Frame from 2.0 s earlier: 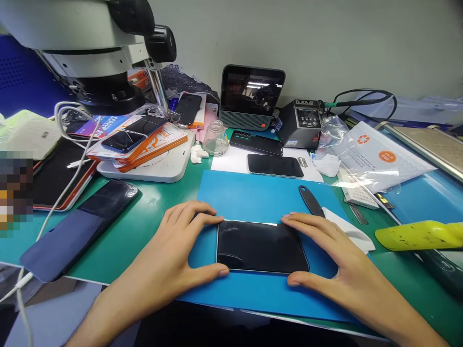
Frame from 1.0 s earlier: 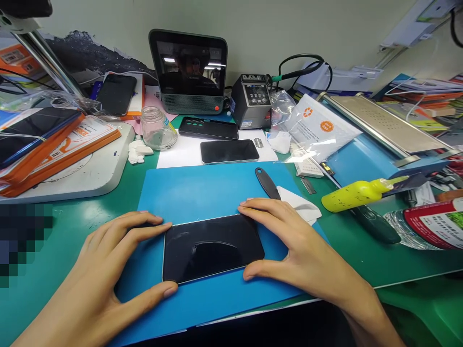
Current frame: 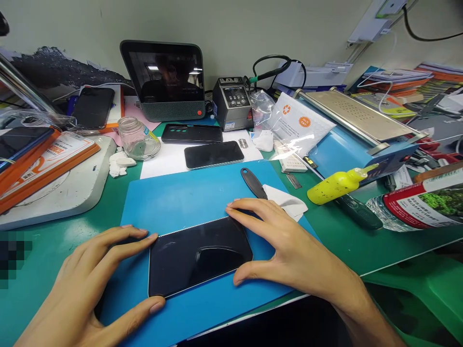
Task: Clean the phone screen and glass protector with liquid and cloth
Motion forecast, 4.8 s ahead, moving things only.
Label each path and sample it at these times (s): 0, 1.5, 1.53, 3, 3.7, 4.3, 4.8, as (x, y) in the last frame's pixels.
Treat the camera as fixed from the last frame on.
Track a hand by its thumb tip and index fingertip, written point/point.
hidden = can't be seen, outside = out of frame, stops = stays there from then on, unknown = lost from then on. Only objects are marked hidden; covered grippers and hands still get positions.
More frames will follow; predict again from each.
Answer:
black-screen phone with silver frame: (200, 255) (202, 254) (202, 254) (200, 253) (201, 246) (201, 251) (201, 254)
left hand: (156, 284)/(151, 241) (154, 282)/(151, 236) (154, 282)/(151, 236) (156, 285)/(150, 237) (164, 296)/(153, 233) (161, 303)/(161, 248) (158, 288)/(159, 246)
right hand: (230, 285)/(224, 215) (232, 284)/(230, 204) (232, 284)/(230, 205) (233, 268)/(232, 215) (233, 253)/(226, 207) (230, 257)/(225, 220) (231, 265)/(227, 226)

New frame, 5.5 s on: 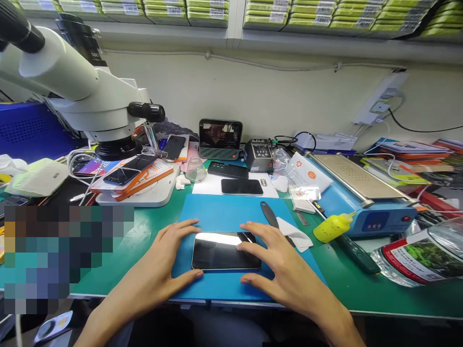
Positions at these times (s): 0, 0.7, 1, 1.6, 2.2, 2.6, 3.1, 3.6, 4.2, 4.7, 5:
black-screen phone with silver frame: (226, 252) (224, 250) (217, 250) (217, 252) (215, 251) (223, 251) (221, 251) (219, 250) (223, 251) (227, 249) (226, 247)
right hand: (240, 277)/(237, 250) (243, 271)/(238, 247) (209, 285)/(210, 247) (207, 275)/(216, 239) (198, 265)/(213, 234) (242, 248)/(245, 232) (228, 247)/(231, 231) (218, 250)/(224, 231) (246, 245)/(243, 232) (250, 240)/(245, 228) (247, 248)/(245, 229)

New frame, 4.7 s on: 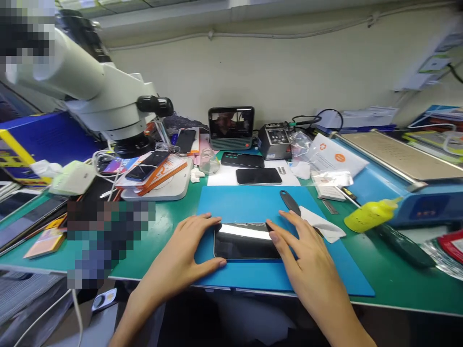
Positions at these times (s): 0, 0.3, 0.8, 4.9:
white charging cable: (61, 297) (61, 297) (61, 297) (82, 276)
left hand: (218, 255)/(219, 220) (222, 258)/(219, 219) (185, 231)/(181, 208) (67, 291)/(77, 284)
right hand: (272, 232)/(266, 221) (270, 241)/(265, 221) (267, 245)/(266, 219) (267, 239)/(267, 220)

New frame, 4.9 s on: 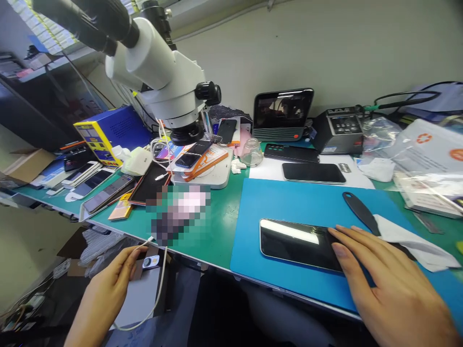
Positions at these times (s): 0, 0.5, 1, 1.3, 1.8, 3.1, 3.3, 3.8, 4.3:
black-screen phone with silver frame: (302, 245) (302, 245) (302, 245) (302, 245) (302, 245) (302, 245) (303, 249) (299, 251) (311, 253)
white charging cable: (145, 244) (146, 243) (147, 242) (145, 243) (165, 257) (155, 260) stops
right hand: (336, 251)/(331, 229) (339, 252)/(334, 234) (344, 254)/(334, 233) (344, 256)/(335, 232) (344, 255)/(336, 232) (333, 256)/(323, 231) (348, 252)/(333, 233) (357, 254)/(340, 226) (377, 258)/(354, 252)

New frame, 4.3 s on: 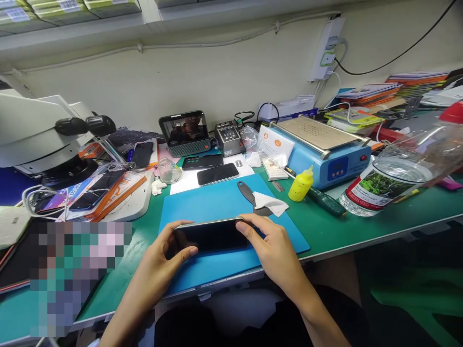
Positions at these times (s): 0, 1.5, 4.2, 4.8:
black-screen phone with silver frame: (211, 236) (196, 241) (216, 236) (203, 232)
left hand: (195, 241)/(189, 221) (222, 206)/(225, 213) unknown
right hand: (238, 220)/(233, 222) (243, 220)/(232, 218) (208, 257)/(218, 236) (206, 263)/(207, 244)

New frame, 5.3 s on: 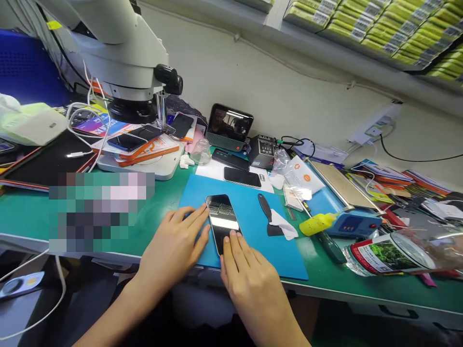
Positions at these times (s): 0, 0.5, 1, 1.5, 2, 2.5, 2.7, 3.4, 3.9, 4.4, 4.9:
black-screen phone with silver frame: (224, 224) (223, 224) (223, 224) (224, 224) (224, 225) (227, 227) (228, 229) (211, 217) (207, 221) (216, 233) (229, 238)
clear glass screen protector: (224, 224) (223, 224) (224, 224) (225, 223) (225, 222) (247, 211) (247, 215) (254, 214) (249, 209) (237, 205) (228, 199)
left hand: (207, 226)/(210, 210) (206, 226)/(209, 210) (206, 227)/(209, 211) (205, 228)/(207, 225) (206, 228)/(206, 230) (206, 228)/(209, 229) (224, 242)/(230, 238) (203, 232)/(211, 202) (192, 231)/(211, 202) (190, 240)/(223, 212) (204, 213)/(215, 192)
right hand: (226, 254)/(223, 238) (225, 254)/(222, 240) (222, 255)/(222, 240) (223, 253)/(222, 242) (228, 253)/(225, 242) (264, 224)/(252, 218) (281, 221)/(266, 222) (252, 225)/(263, 207) (253, 223)/(257, 201) (249, 223)/(242, 193) (287, 213)/(279, 197)

